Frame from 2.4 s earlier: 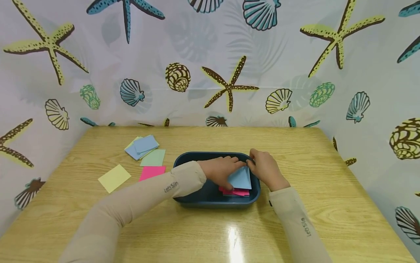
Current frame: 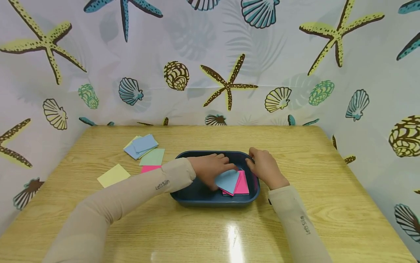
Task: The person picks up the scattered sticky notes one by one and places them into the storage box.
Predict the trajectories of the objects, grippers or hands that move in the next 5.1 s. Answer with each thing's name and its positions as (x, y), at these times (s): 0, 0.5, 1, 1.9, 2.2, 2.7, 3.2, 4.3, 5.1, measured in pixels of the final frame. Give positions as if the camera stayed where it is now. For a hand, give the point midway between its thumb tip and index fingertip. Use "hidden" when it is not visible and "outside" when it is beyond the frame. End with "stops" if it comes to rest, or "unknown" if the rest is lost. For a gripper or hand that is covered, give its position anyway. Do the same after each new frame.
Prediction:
light blue and pink sticky notes: (227, 181) (235, 182) (238, 184) (233, 183) (233, 183) (233, 183) (233, 183) (233, 183) hidden
blue sticky note pad: (145, 143) (145, 143) (145, 143) (145, 143) (146, 142) (148, 141) (148, 141) (230, 175) (241, 182)
left hand: (229, 178) (236, 178) (240, 182) (205, 153) (165, 137) (154, 139) (154, 138) (234, 173) (242, 180)

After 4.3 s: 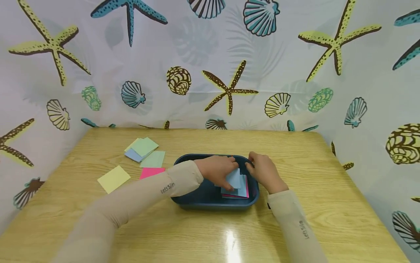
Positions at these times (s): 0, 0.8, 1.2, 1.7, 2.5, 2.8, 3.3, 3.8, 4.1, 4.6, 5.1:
blue sticky note pad: (230, 178) (241, 185) (241, 185) (232, 185) stops
pale green sticky note pad: (145, 147) (145, 147) (145, 147) (145, 147) (148, 144) (149, 145) (147, 146) (143, 144) (144, 141) (203, 149) (235, 183)
left hand: (235, 176) (242, 184) (242, 185) (220, 162) (151, 144) (151, 145) (150, 145) (145, 144) (148, 139) (205, 148) (235, 182)

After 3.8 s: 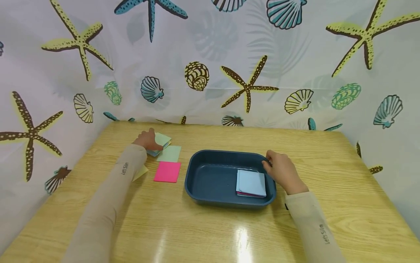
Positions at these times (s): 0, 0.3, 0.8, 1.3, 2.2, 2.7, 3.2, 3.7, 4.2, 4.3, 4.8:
pale green sticky note pad: (160, 140) (161, 136) (220, 145) (252, 182) (255, 185) (251, 184) stops
blue sticky note pad: (153, 152) (153, 152) (153, 152) (153, 152) (153, 152) (153, 152) (155, 147) (156, 144) (156, 144) (157, 142) (204, 149)
left hand: (161, 139) (165, 134) (222, 145) (252, 180) (255, 182) (227, 148) (162, 140) (160, 146) (160, 145) (161, 143) (205, 148)

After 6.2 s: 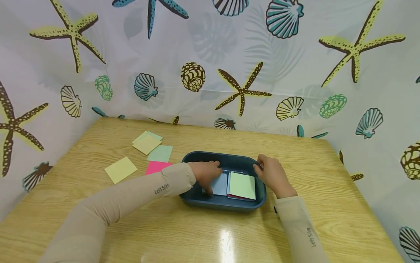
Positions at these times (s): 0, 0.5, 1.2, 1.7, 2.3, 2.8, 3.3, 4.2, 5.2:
yellow sticky note pad: (147, 144) (147, 144) (147, 144) (149, 142) (149, 141) (157, 132) (202, 151) (217, 183) (218, 184)
left hand: (218, 181) (219, 183) (193, 142) (152, 145) (153, 148) (159, 136) (201, 153) (215, 180) (217, 183)

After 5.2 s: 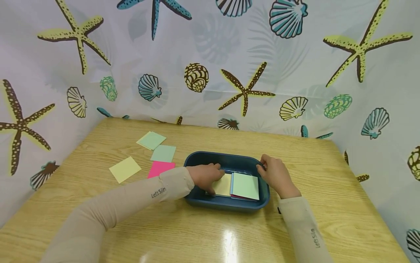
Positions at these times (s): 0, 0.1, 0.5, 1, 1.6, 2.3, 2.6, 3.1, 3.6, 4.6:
pale green sticky note pad: (152, 140) (152, 140) (152, 140) (152, 140) (152, 140) (152, 140) (153, 139) (154, 140) (154, 140) (203, 148)
left hand: (220, 183) (220, 184) (221, 172) (227, 184) (227, 188) (160, 139) (157, 143) (157, 143) (158, 143) (202, 148)

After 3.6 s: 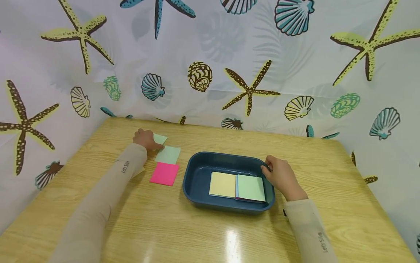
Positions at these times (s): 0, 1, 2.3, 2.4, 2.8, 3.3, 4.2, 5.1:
pale green sticky note pad: (157, 140) (207, 149) (225, 184) stops
yellow sticky note pad: hidden (153, 141) (153, 141) (153, 141) (153, 141) (155, 141) (153, 142) (159, 131)
left hand: (161, 143) (205, 148) (226, 181) (226, 180) (214, 159) (159, 141) (158, 144) (163, 135)

